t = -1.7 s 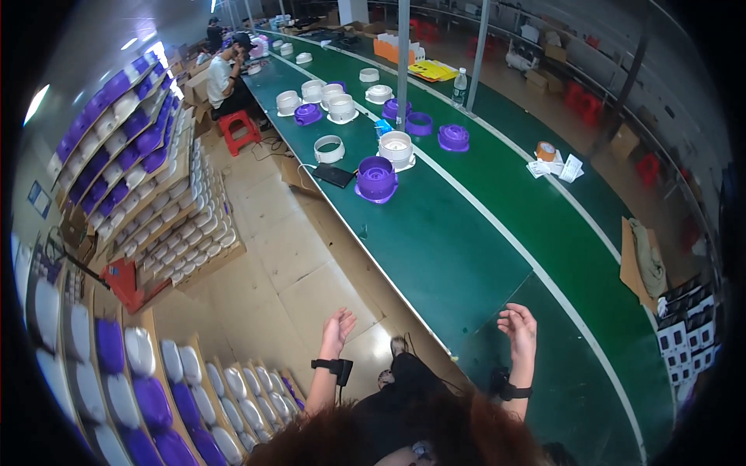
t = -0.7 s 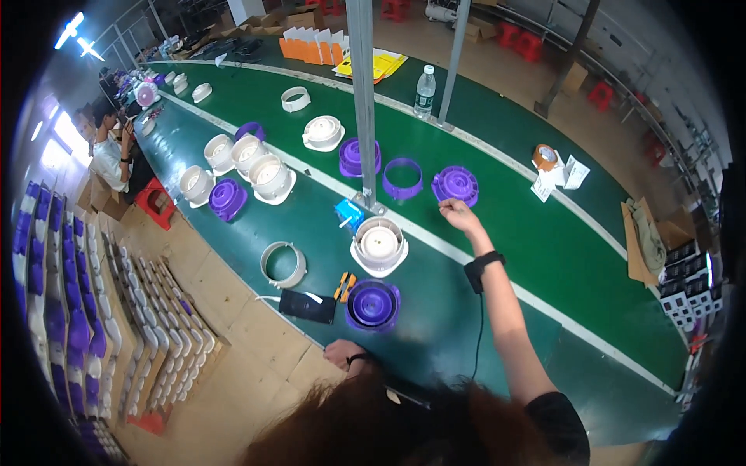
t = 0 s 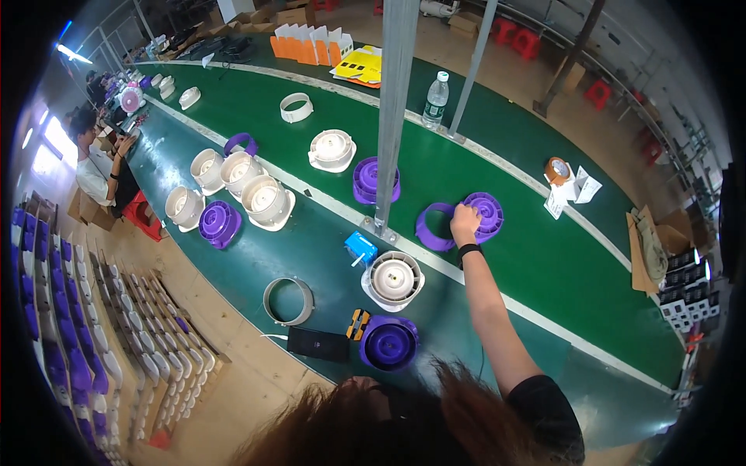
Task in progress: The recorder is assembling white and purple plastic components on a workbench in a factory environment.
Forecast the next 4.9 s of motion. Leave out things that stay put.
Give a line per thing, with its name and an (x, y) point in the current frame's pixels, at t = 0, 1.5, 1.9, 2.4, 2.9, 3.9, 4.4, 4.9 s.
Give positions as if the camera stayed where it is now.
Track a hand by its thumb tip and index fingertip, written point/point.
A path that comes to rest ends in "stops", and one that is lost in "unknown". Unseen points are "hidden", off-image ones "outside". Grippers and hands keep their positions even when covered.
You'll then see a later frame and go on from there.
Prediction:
purple plastic base: (481, 216) (477, 352) (477, 352) (477, 352) (481, 352) (440, 310) stops
purple plastic ring: (437, 227) (489, 350) (480, 347) (481, 347) (487, 350) (444, 308) stops
white plastic base: (332, 150) (332, 150) (332, 150) (332, 150) (332, 150) (332, 150) (332, 150) (426, 199)
left hand: (330, 347)/(334, 350) (331, 366)/(328, 369) (325, 369)/(324, 371) (332, 374)/(332, 382) (331, 373)/(337, 375) (342, 382)/(348, 385) (328, 359)/(331, 364) (337, 367)/(342, 372)
right hand: (462, 215)/(462, 212) (505, 354)/(509, 350) (498, 349)/(502, 347) (496, 350)/(502, 347) (509, 348)/(499, 348) (490, 250)/(486, 248) (417, 208)/(403, 192) (450, 210)/(445, 206)

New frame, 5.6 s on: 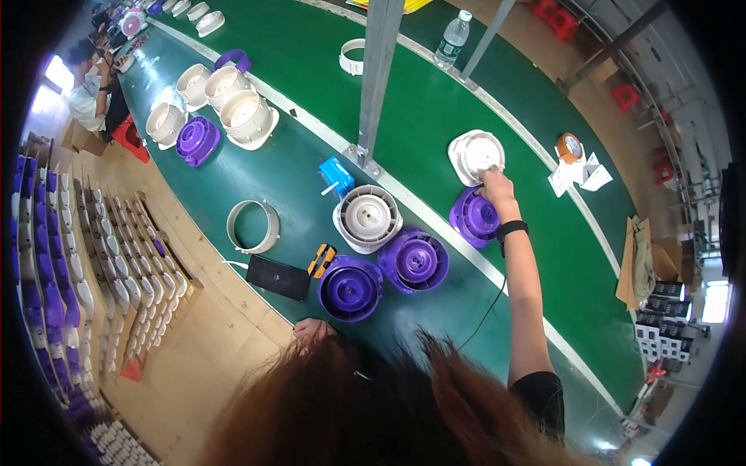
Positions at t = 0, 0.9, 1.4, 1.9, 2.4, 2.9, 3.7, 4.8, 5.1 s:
purple plastic base: (477, 217) (477, 217) (477, 217) (521, 261) (496, 302) (424, 332) (410, 332) stops
white plastic base: (477, 157) (532, 204) (541, 217) (545, 223) (523, 256) (464, 289) (457, 297) stops
white plastic ring: (354, 56) (354, 56) (354, 56) (354, 56) (354, 56) (354, 56) (354, 56) (569, 264) (497, 377)
left hand: (304, 326)/(310, 330) (304, 319)/(310, 323) (303, 316)/(310, 320) (300, 317)/(307, 320) (300, 318)/(308, 320) (299, 311)/(307, 313) (301, 324)/(301, 327) (304, 311)/(307, 315) (308, 311)/(313, 314)
right hand: (479, 197)/(481, 181) (519, 233)/(528, 215) (539, 238)/(539, 227) (540, 243)/(539, 236) (518, 279)/(517, 272) (452, 315)/(450, 302) (576, 189)/(576, 189) (534, 229)/(540, 223) (483, 347)/(487, 335)

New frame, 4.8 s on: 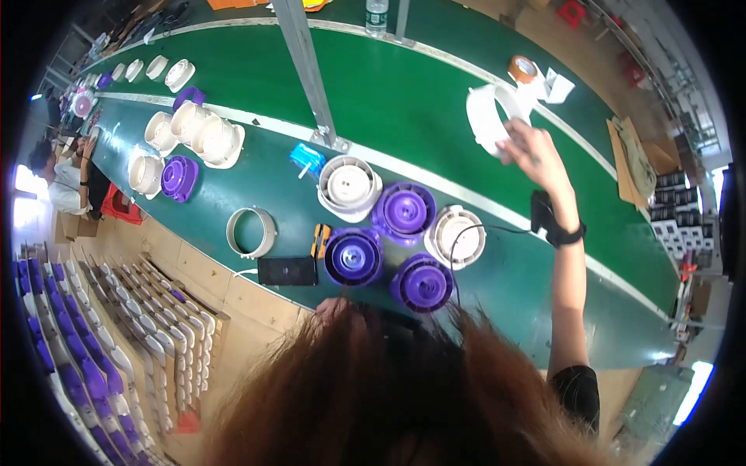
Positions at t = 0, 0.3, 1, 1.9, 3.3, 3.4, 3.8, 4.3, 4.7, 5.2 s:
purple base with fitted ring: (353, 256) (353, 256) (353, 256) (353, 256) (353, 256) (353, 256) (368, 274) (359, 287) (351, 291) (342, 304)
white plastic base: (455, 236) (455, 236) (455, 236) (455, 236) (456, 235) (458, 234) (457, 238) (491, 256) (498, 281) (489, 280)
white plastic ring: (495, 118) (506, 265) (471, 244) (469, 243) (465, 233) (466, 233) (465, 235) (500, 253) (505, 277) (495, 277)
left hand: (325, 301)/(330, 305) (328, 298)/(334, 300) (319, 304)/(329, 302) (316, 301)/(323, 299) (328, 234)/(337, 229) (349, 218)/(358, 214) (368, 235)/(369, 239) (340, 257)/(345, 256) (328, 266)/(329, 267) (316, 287)/(320, 279)
right hand: (504, 144)/(508, 137) (499, 277)/(500, 264) (467, 259)/(466, 249) (467, 263)/(463, 250) (489, 242)/(486, 234) (491, 242)/(488, 234) (489, 243)/(487, 239) (515, 269)/(516, 264) (500, 315)/(499, 310) (513, 298)/(511, 290)

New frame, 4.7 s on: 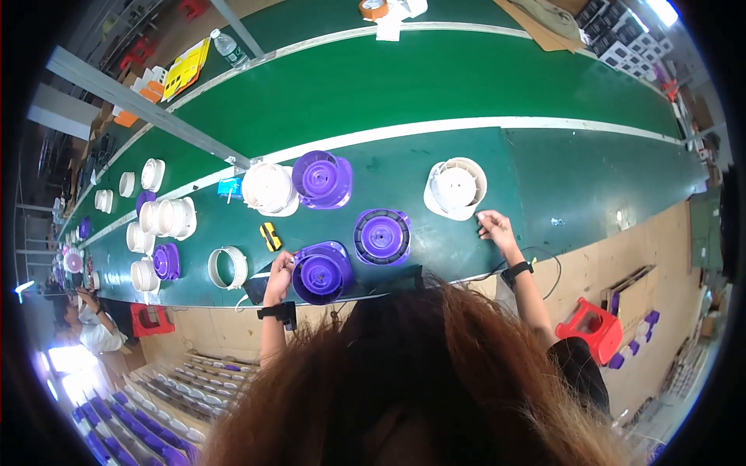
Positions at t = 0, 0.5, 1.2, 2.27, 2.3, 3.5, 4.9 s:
purple base with fitted ring: (322, 273) (317, 287) (390, 270) (634, 279) (637, 276) (682, 273) (633, 331)
white plastic base: (455, 190) (446, 195) (490, 244) (625, 331) (627, 331) (664, 314) (620, 339)
white plastic ring: (459, 183) (449, 189) (494, 237) (626, 339) (628, 339) (664, 319) (620, 341)
left hand: (295, 263)/(295, 263) (290, 284)/(292, 276) (359, 263)/(358, 263) (630, 258)/(631, 258) (633, 255)/(634, 254) (681, 260)/(681, 260) (633, 322)/(633, 322)
right hand: (478, 220)/(476, 216) (480, 197)/(475, 191) (509, 262)/(515, 258) (616, 349)/(619, 350) (619, 349)/(622, 349) (660, 325)/(660, 324) (615, 335)/(613, 336)

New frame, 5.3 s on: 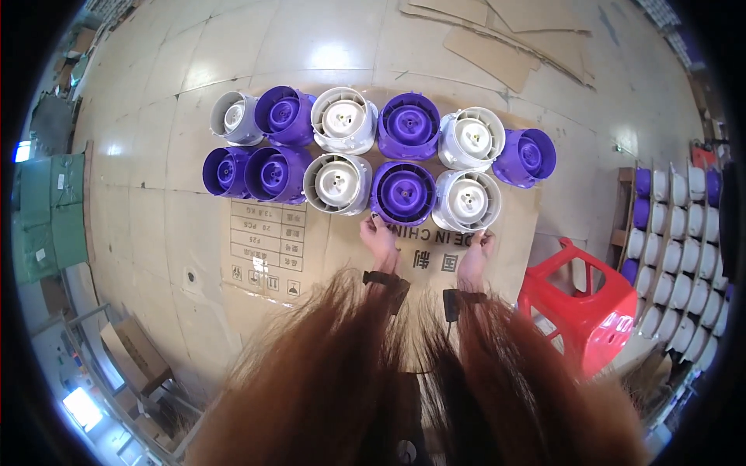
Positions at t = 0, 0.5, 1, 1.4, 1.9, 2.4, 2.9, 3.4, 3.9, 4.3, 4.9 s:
left hand: (374, 215)/(373, 215) (379, 216)/(378, 210) (388, 222)/(381, 214) (330, 335)/(357, 340) (342, 419)/(348, 429) (493, 448)/(476, 432) unknown
right hand: (481, 231)/(478, 231) (480, 229)/(477, 227) (473, 233)/(481, 223) (468, 350)/(475, 327) outside outside outside unknown

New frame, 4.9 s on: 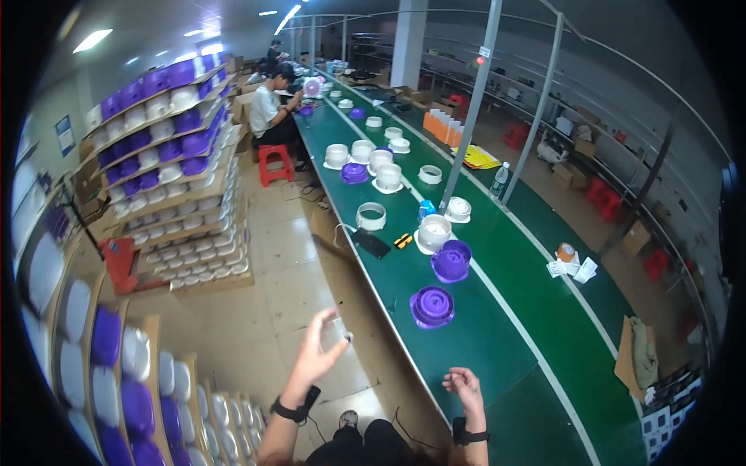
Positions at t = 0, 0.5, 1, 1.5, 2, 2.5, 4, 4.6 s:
white plastic base: (457, 210) (457, 210) (457, 210) (457, 210) (472, 212) (477, 221) (486, 315) (487, 310)
white plastic ring: (430, 174) (430, 174) (430, 174) (440, 178) (441, 183) (416, 165) (484, 328) (485, 328)
left hand: (349, 341)/(336, 311) (389, 280)/(388, 269) (428, 170)/(426, 163) (437, 191)/(436, 187) (438, 191)/(437, 191) (411, 173)/(409, 171) (464, 338)/(468, 336) (467, 338)/(469, 336)
right hand: (457, 374)/(453, 371) (481, 331)/(479, 330) (496, 265)/(499, 265) (481, 249)/(480, 254) (481, 242)/(477, 249) (486, 246)/(482, 253) (492, 350)/(493, 352) (494, 349)/(494, 351)

